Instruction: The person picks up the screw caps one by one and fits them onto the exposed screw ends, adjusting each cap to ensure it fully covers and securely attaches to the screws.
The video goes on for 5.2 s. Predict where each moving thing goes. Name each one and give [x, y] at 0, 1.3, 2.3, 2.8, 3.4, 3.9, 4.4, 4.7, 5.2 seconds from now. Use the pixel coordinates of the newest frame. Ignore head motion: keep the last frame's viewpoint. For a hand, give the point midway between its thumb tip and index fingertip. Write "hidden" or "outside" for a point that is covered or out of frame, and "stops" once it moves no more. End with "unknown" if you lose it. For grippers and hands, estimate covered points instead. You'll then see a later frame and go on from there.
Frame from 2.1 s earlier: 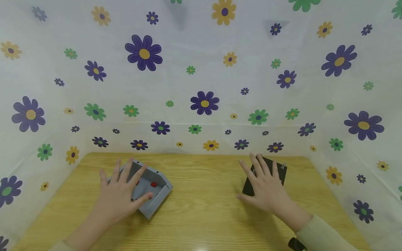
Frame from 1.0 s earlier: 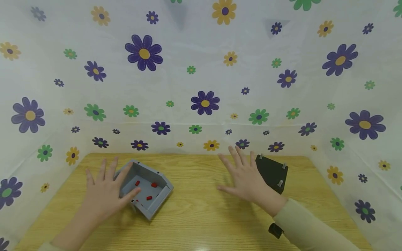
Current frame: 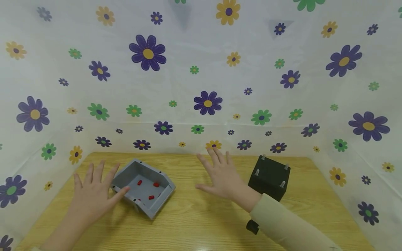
gray plastic bin: [144, 188] [144, 188] [143, 188] [143, 188] [145, 188] [146, 189] [149, 189] [152, 190] [157, 190]
left hand: [124, 172] [121, 178] [123, 180] [123, 181] [127, 179] [126, 178] [127, 177] [130, 176] [136, 175]
right hand: [191, 167] [169, 170] [162, 173] [161, 173] [160, 175] [162, 176] [165, 178] unknown

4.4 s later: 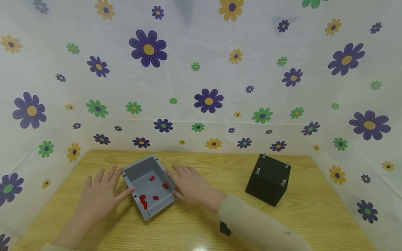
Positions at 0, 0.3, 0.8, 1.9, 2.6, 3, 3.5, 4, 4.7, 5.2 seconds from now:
gray plastic bin: [150, 188] [152, 188] [157, 189] [163, 191] [165, 194] stops
left hand: [127, 175] [130, 174] [136, 173] [145, 171] [150, 171] [151, 172] [154, 170] [163, 168] [179, 168] [187, 167]

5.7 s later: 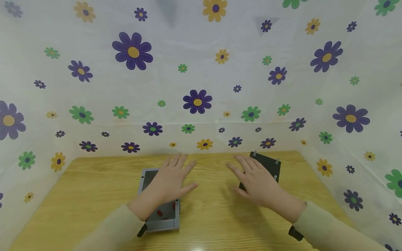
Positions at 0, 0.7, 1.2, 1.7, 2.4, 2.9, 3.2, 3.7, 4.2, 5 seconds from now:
left hand: [191, 169] [206, 167] [217, 167] [224, 167] [230, 164] [236, 163] [239, 163] [241, 164] [242, 166] [239, 168]
right hand: [221, 172] [237, 168] [249, 164] [257, 166] [265, 169] [267, 170] [265, 171] [265, 172] [265, 172] [262, 172]

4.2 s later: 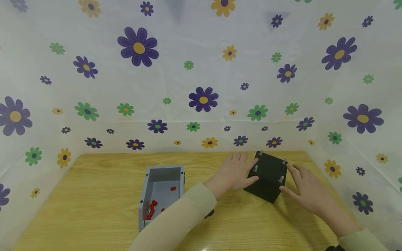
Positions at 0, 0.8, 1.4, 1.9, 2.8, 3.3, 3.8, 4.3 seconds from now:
black box with four screws: [266, 176] [262, 176] [258, 177] [255, 179] [248, 181] [244, 184] [239, 187] [235, 188]
left hand: [248, 165] [244, 167] [241, 169] [236, 172] [227, 177] [223, 180] [218, 184] [214, 187]
right hand: [271, 173] [268, 172] [264, 173] [260, 174] [254, 176] [250, 178] [246, 179] [242, 181]

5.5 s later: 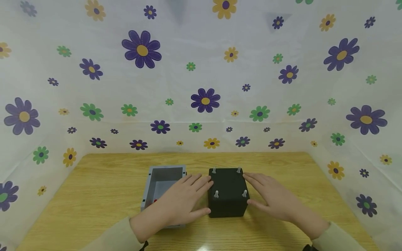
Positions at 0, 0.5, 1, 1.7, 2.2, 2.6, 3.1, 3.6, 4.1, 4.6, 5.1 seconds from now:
left hand: [205, 191] [201, 189] [192, 184] [178, 182] [173, 183] [173, 183] [174, 183] [175, 182] [174, 183] stops

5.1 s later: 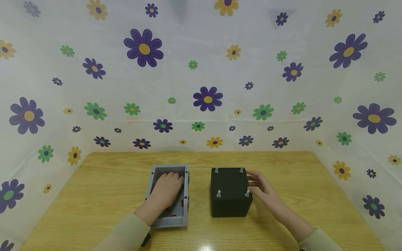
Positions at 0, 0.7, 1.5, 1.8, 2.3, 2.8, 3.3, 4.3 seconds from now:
left hand: [174, 181] [174, 181] [176, 179] [175, 179] [175, 176] [177, 171] [180, 169] [190, 163]

